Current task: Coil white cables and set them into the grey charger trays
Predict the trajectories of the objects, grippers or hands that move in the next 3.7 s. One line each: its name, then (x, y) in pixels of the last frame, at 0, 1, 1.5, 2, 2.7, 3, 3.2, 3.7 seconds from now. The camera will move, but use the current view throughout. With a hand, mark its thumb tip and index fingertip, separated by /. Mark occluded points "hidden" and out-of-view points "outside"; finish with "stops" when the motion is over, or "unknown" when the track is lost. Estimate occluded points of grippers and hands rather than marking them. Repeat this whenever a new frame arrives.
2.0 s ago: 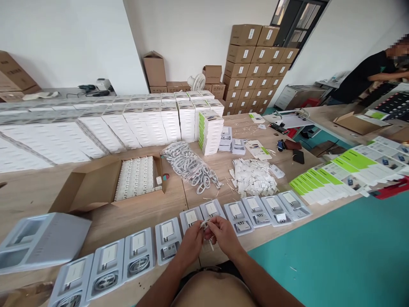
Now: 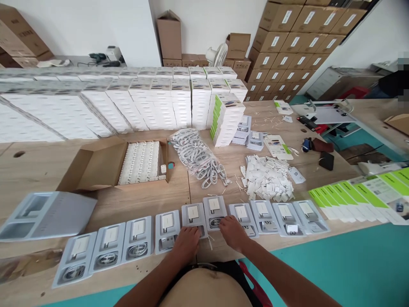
white cable: hidden hidden hidden (211, 223) (215, 225) (221, 226) (214, 235) (210, 229)
left hand: (197, 246)/(202, 236) (200, 198)/(196, 188) unknown
right hand: (222, 231)/(221, 233) (232, 178)/(229, 180) unknown

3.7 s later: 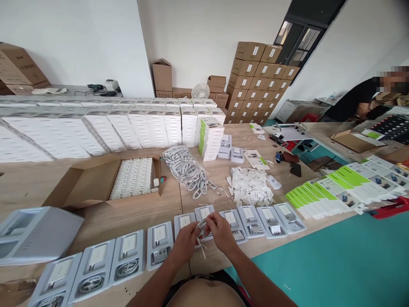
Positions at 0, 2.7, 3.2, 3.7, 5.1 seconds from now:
white cable: hidden (194, 220) (197, 225) (199, 231) (200, 231)
left hand: (201, 228)/(206, 230) (199, 217)/(197, 215) unknown

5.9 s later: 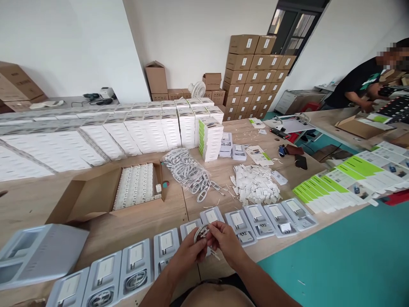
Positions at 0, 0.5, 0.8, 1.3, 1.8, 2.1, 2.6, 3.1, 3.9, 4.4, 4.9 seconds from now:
white cable: (202, 235) (191, 249) (175, 254) (175, 260) (173, 269) (172, 270) (168, 268) (169, 273) (166, 268) stops
white cable: (215, 186) (215, 186) (215, 186) (215, 186) (215, 186) (215, 186) (215, 186) (215, 186) (215, 186) (219, 186) (225, 220)
left hand: (209, 237)/(209, 241) (191, 244)/(194, 252) (175, 254)/(179, 254) (144, 281)/(145, 272) (158, 280)/(159, 271) (162, 270)/(162, 269) (159, 273)/(164, 268) (164, 283)/(168, 270) (168, 282)/(175, 267) (226, 299)/(215, 279) (218, 226)/(213, 225)
right hand: (209, 225)/(209, 232) (195, 241)/(197, 237) (181, 253)/(184, 246) (180, 255)/(181, 251) (182, 262)/(182, 258) (180, 262)/(178, 260) (175, 262)/(175, 263) (173, 278)/(171, 273) unknown

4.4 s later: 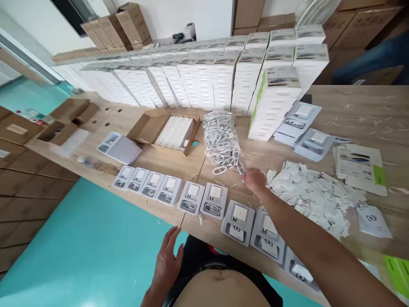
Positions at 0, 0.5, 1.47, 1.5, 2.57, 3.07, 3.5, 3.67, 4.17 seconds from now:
white cable: (242, 170) (211, 202) (206, 211) (206, 211) (209, 212) (210, 212) (238, 228) (237, 234) (233, 230)
left hand: (180, 247)/(180, 231) (196, 202)/(199, 198) (206, 200)/(209, 215) (206, 200)/(209, 216) (207, 213)/(211, 217) (208, 211)/(212, 214) (230, 230)/(239, 227) (229, 233)/(236, 227) (222, 234)/(229, 237)
right hand: (243, 176)/(246, 175) (227, 195)/(225, 200) (210, 206)/(212, 211) (210, 206)/(212, 212) (216, 208)/(214, 213) (216, 210)/(218, 207) (243, 230)/(241, 228) (249, 238)/(245, 234) (238, 237)/(234, 238)

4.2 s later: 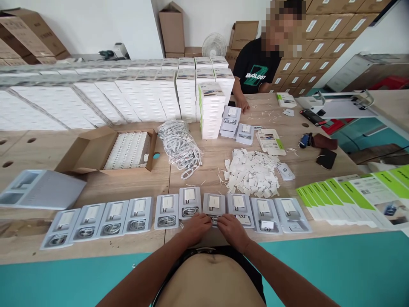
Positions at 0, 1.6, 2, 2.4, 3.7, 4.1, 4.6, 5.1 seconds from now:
white cable: (187, 173) (204, 187) (209, 193) (214, 191) (208, 195) (209, 197) (221, 214) (249, 241)
left hand: (206, 230)/(213, 230) (204, 183)/(201, 194) (210, 189)/(211, 200) (212, 187)/(212, 197) (206, 195)/(209, 198) (208, 197)/(211, 200) (222, 210)/(223, 215) (244, 236)/(245, 226)
right hand: (219, 226)/(217, 228) (218, 183)/(216, 187) (216, 187)/(213, 188) (224, 186)/(221, 187) (222, 193)/(220, 198) (215, 192)/(215, 196) (227, 213)/(228, 207) (255, 240)/(255, 243)

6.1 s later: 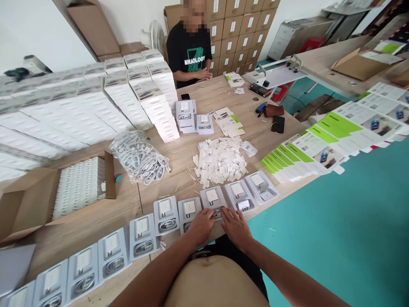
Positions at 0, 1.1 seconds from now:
white cable: (217, 214) (208, 217)
left hand: (213, 221)/(215, 222) (149, 182)/(149, 182)
right hand: (222, 221)/(219, 211) (216, 217)/(208, 214)

